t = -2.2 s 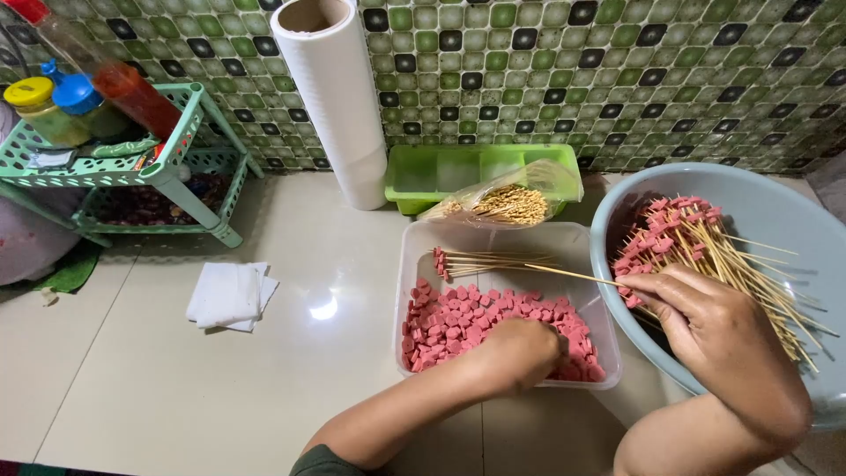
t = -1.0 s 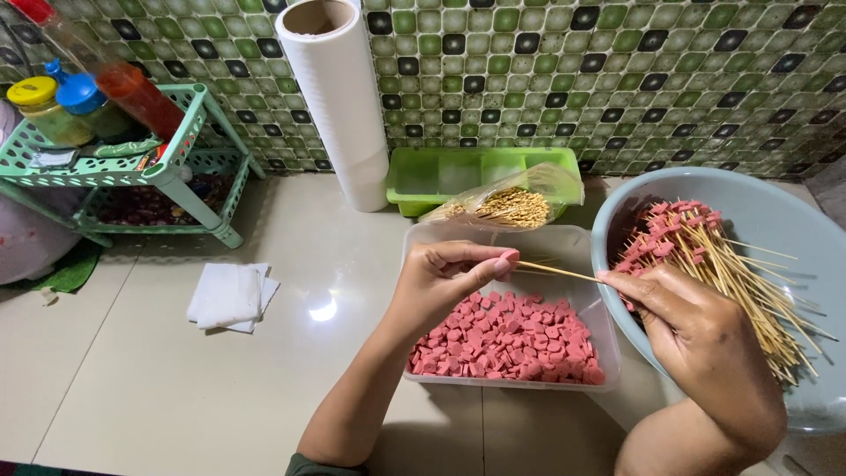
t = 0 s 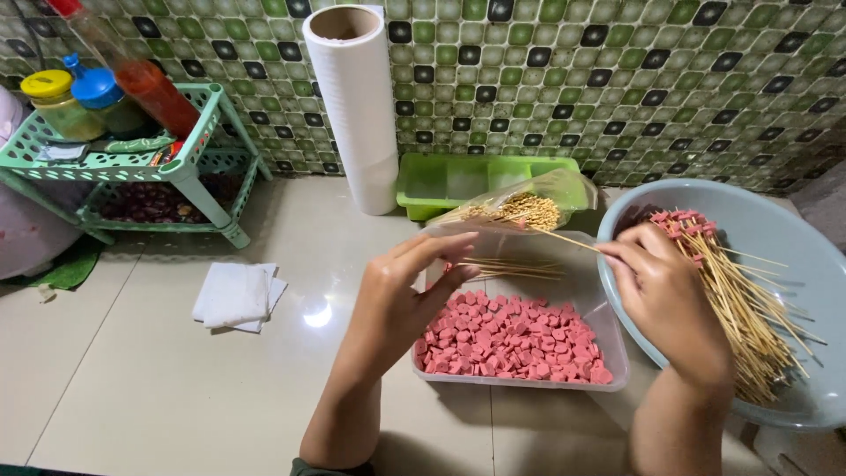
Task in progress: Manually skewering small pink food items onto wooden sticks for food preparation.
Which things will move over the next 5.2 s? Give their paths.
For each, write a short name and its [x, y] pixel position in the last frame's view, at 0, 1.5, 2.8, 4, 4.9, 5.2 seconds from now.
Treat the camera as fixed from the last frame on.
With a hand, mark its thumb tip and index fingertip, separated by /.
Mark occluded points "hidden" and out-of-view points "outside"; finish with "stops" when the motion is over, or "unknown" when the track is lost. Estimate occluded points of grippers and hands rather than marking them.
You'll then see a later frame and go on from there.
wooden skewer: hidden hidden [627, 302] [634, 323] [566, 279] [559, 278]
left hand: [473, 273]/[477, 238] [467, 293]/[461, 255] [456, 328]/[463, 332] [485, 347]/[494, 341] [505, 263]/[510, 229] [504, 269]/[509, 237]
right hand: [613, 258]/[595, 245] [535, 228]/[524, 218] [670, 319]/[628, 304] [651, 339]/[609, 309] [638, 322]/[579, 270] [637, 325]/[573, 270]

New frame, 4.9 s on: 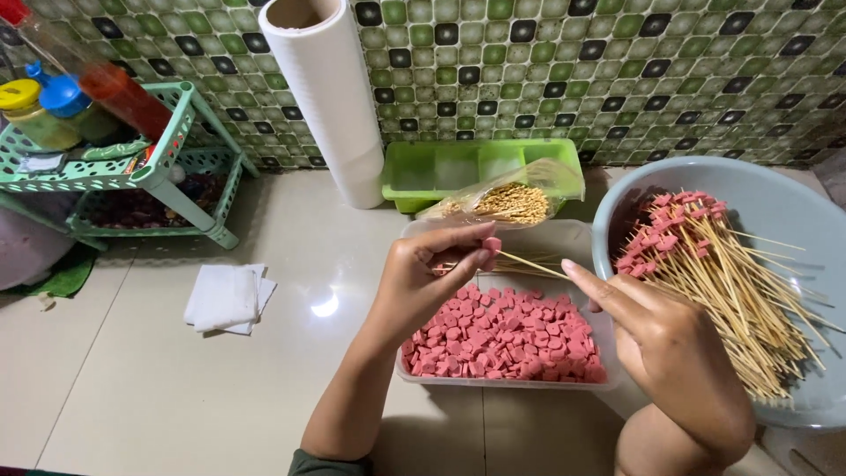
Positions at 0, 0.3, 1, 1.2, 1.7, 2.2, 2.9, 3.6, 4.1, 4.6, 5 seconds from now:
wooden skewer: [558, 274] [551, 272] [547, 271] [547, 275] [541, 285] [543, 293] hidden hidden hidden hidden hidden
wooden skewer: hidden hidden hidden hidden hidden hidden hidden [654, 211] [605, 288] [653, 280] [630, 289]
small pink food piece: [492, 245] [488, 247] [490, 246] [491, 252] [492, 269] hidden hidden hidden hidden hidden hidden
left hand: [487, 261]/[492, 223] [485, 267]/[491, 232] [489, 270]/[487, 238] [471, 258]/[485, 243] [485, 278]/[488, 263] [446, 263]/[446, 241] [408, 262]/[427, 236] [459, 274]/[462, 241] [503, 296]/[493, 302] [506, 363]/[517, 355] [525, 349]/[530, 358]
right hand: [636, 319]/[570, 264] [634, 321]/[564, 264] [617, 308]/[559, 264] [609, 312]/[559, 268] [604, 312]/[550, 274] [558, 302]/[551, 294] [494, 260]/[485, 248] [716, 218]/[690, 217] [618, 292]/[616, 288] [695, 299]/[655, 279] [661, 303]/[634, 290]

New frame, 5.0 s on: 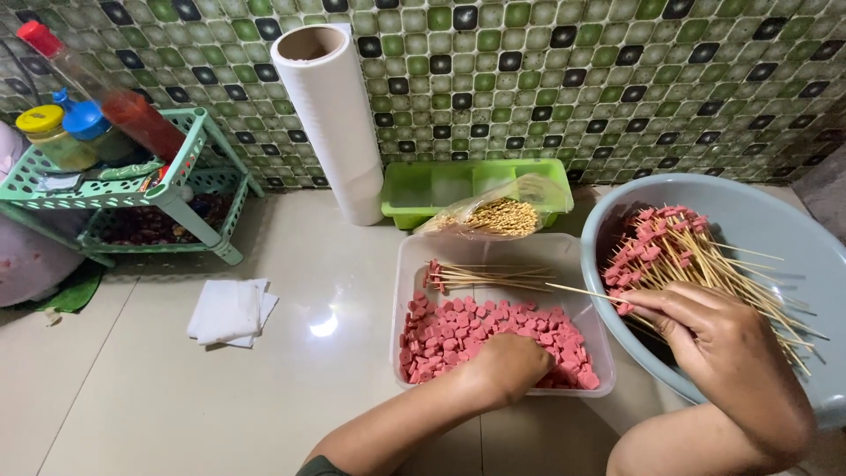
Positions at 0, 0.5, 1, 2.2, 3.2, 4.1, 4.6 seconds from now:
wooden skewer: [619, 300] [606, 301] [613, 301] [566, 289] [558, 302] hidden hidden
small pink food piece: hidden hidden hidden [498, 273] [501, 293] hidden hidden
left hand: [523, 364]/[529, 373] [523, 370]/[534, 373] [527, 347]/[539, 343] [493, 286]/[496, 253] [495, 313]/[493, 266] [428, 301]/[412, 252] [439, 298]/[431, 259]
right hand: [649, 314]/[622, 301] [631, 315]/[613, 304] [637, 317]/[620, 301] [615, 316]/[572, 281] [587, 318]/[565, 301] [495, 265]/[486, 261] [503, 225]/[502, 216]

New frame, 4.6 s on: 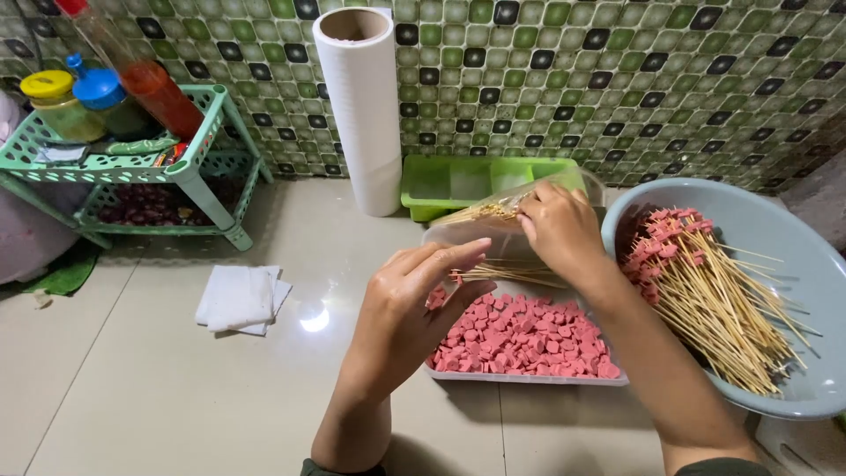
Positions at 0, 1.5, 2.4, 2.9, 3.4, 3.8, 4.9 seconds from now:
wooden skewer: hidden [671, 269] [723, 275] [717, 274] [723, 280] [680, 284] [569, 296]
left hand: [488, 286]/[488, 246] [520, 293]/[520, 284] [508, 352]/[508, 346] [523, 353]/[527, 360] [524, 352]/[530, 358] [536, 294]/[548, 277] [516, 282]/[520, 241]
right hand: [521, 222]/[519, 213] [792, 255]/[780, 259] [750, 266]/[736, 273] [738, 266]/[720, 269] [733, 271]/[722, 277] [644, 307]/[627, 288] [594, 319]/[580, 301]

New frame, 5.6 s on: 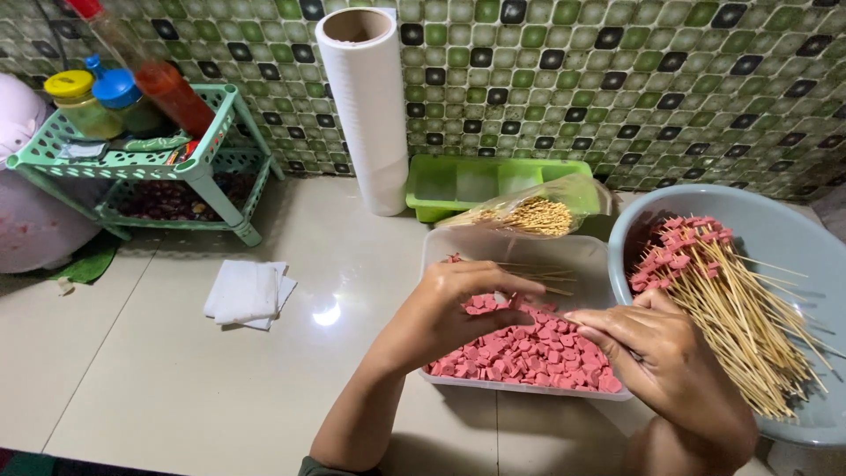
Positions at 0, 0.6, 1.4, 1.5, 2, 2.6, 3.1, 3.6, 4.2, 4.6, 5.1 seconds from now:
wooden skewer: [568, 320] [573, 331] [532, 280] [528, 277] hidden hidden hidden hidden hidden hidden hidden
wooden skewer: hidden hidden hidden hidden hidden hidden [672, 329] [698, 313] [716, 329] [646, 315] [575, 301]
small pink food piece: [521, 303] [490, 290] [466, 280] [466, 281] hidden hidden hidden hidden hidden hidden hidden
small pink food piece: hidden hidden hidden hidden hidden hidden hidden hidden hidden [559, 280] [537, 263]
left hand: [529, 323]/[544, 289] [524, 338]/[534, 307] [469, 311]/[460, 246] [467, 314]/[460, 249] [461, 305]/[458, 250] [485, 314]/[484, 262] [518, 316]/[542, 305] [544, 326]/[540, 325] [512, 316]/[504, 326] [555, 285]/[568, 270] [529, 273]/[531, 246]
right hand: [587, 338]/[570, 315] [599, 353]/[575, 325] [534, 287]/[528, 295] [526, 273]/[514, 279] [544, 232]/[535, 232] [578, 227]/[567, 212] [749, 335]/[729, 331] [698, 317]/[679, 324] [753, 331]/[730, 331] [663, 345]/[653, 333] [592, 328]/[581, 308]

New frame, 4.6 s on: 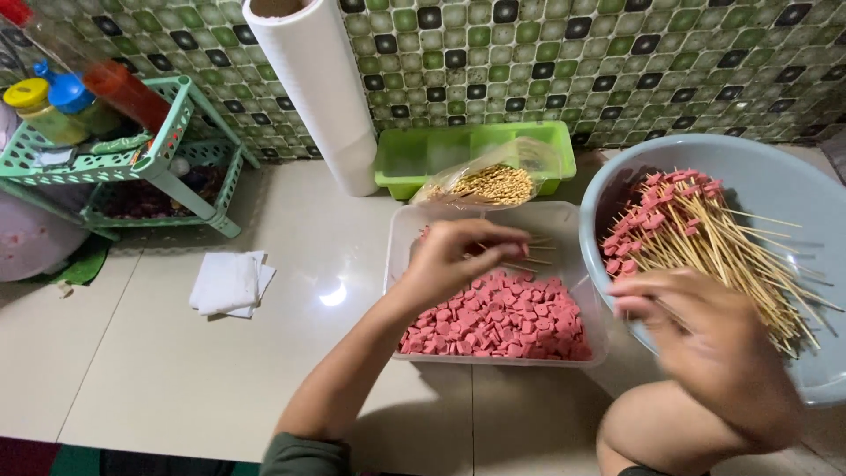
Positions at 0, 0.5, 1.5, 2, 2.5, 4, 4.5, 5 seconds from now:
wooden skewer: [607, 279] [536, 269] [531, 275] [520, 292] hidden hidden hidden hidden
small pink food piece: [521, 249] [483, 234] [494, 256] [500, 287] hidden hidden hidden hidden
clear plastic bag of skewers: [492, 181] [492, 181] [492, 181] [492, 181] [492, 181] [492, 181] [487, 175] [475, 178]
left hand: [516, 254]/[530, 237] [474, 245]/[477, 216] [494, 268]/[495, 234] [495, 297]/[493, 277] [414, 280]/[405, 240] [391, 273]/[377, 232] [403, 258]/[392, 223] [431, 196]/[427, 189]
right hand: [624, 310]/[614, 297] [554, 296]/[543, 276] [562, 298]/[542, 283] [567, 312]/[523, 291] [519, 289]/[493, 282] [499, 190]/[498, 182] [492, 194]/[496, 195] [464, 196]/[465, 196]

